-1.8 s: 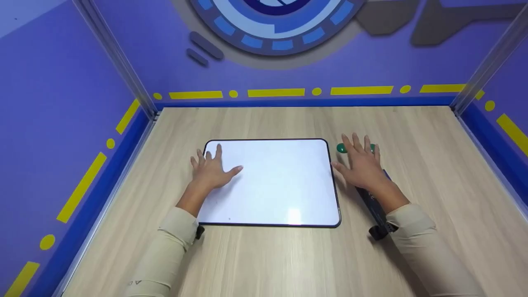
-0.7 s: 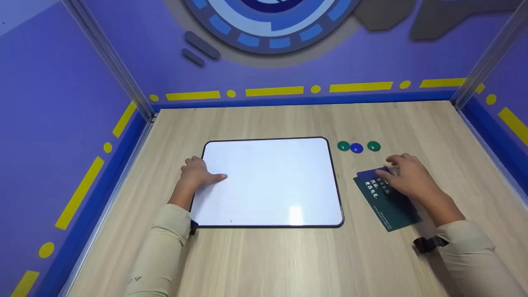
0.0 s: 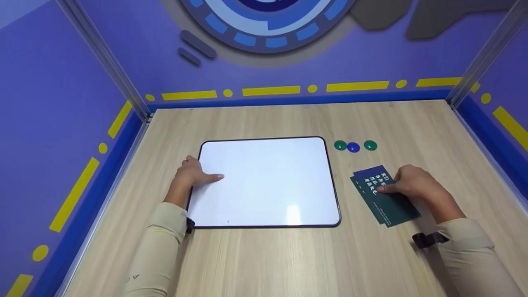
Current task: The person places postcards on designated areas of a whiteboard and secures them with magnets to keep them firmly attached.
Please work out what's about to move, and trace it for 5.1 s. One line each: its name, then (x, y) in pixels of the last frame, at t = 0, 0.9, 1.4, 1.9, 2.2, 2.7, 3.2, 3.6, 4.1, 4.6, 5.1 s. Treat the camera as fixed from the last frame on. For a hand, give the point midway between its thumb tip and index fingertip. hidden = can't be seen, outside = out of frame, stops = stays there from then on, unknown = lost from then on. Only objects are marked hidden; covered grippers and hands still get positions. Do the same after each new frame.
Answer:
dark green postcard with vertical text: (389, 199) (392, 192) (391, 189) (392, 188) (392, 188) (380, 180) (330, 177) (316, 178) (309, 175) stops
right hand: (388, 192) (393, 186) (389, 185) (392, 181) (395, 182) (391, 173) (344, 172) (327, 173) (320, 172) stops

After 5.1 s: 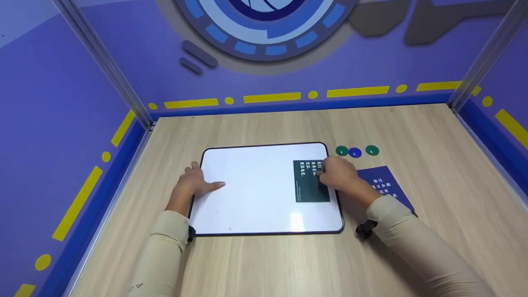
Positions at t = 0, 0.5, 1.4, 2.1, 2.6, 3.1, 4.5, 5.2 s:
round green magnet: (372, 150) (372, 150) (372, 150) (372, 150) (372, 151) (373, 152) (311, 164) (309, 165)
right hand: (321, 177) (323, 173) (370, 156) (375, 154) (373, 154) (374, 155) (313, 167) (310, 167)

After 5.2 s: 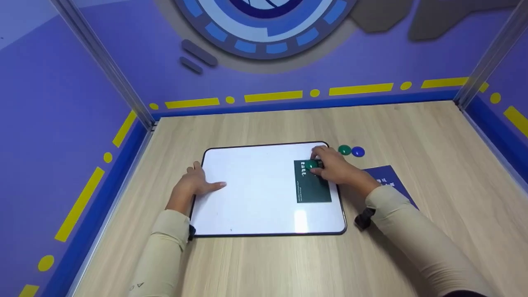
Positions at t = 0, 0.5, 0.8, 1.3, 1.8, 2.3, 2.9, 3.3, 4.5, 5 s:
blue postcard: (389, 180) (389, 180) (389, 180) (389, 180) (389, 180) (389, 180) (378, 189) (379, 189) (380, 185) (378, 184)
right hand: (312, 167) (313, 165) (313, 165) (313, 166) (338, 153) (382, 169) (388, 183) (387, 184) (388, 178) (388, 174)

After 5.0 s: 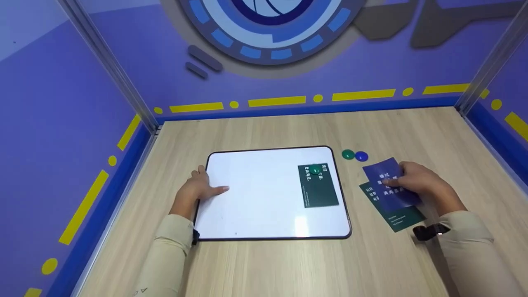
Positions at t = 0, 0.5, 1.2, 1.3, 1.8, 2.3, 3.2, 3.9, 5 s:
blue postcard: (391, 185) (393, 183) (392, 182) (392, 182) (380, 179) (318, 179) (283, 183) (283, 184) (282, 187)
right hand: (392, 179) (393, 177) (396, 177) (398, 176) (389, 175) (331, 175) (294, 179) (294, 179) (291, 183)

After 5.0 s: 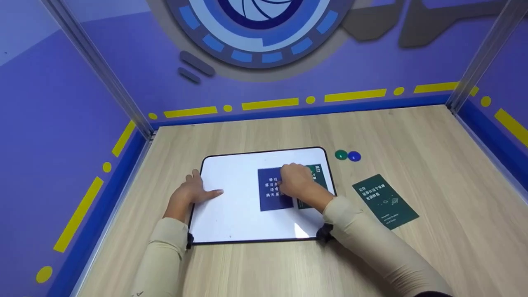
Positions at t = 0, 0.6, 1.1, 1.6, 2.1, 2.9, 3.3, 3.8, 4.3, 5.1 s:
round blue magnet: (354, 156) (354, 156) (354, 156) (354, 156) (355, 156) (356, 159) (357, 161) (349, 160) (315, 164) (273, 172)
right hand: (285, 185) (312, 174) (354, 166) (360, 162) (354, 159) (358, 157) (358, 162) (350, 160) (317, 166) (275, 175)

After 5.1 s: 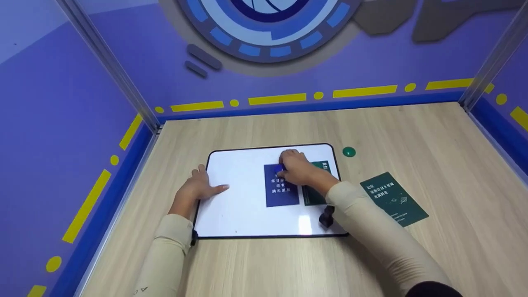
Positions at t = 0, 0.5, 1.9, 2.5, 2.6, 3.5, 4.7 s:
dark green postcard with horizontal text: (394, 199) (394, 199) (394, 199) (394, 199) (394, 199) (394, 199) (380, 201)
right hand: (281, 171) (280, 170) (283, 169) (315, 156) (334, 153) (390, 185) (387, 188)

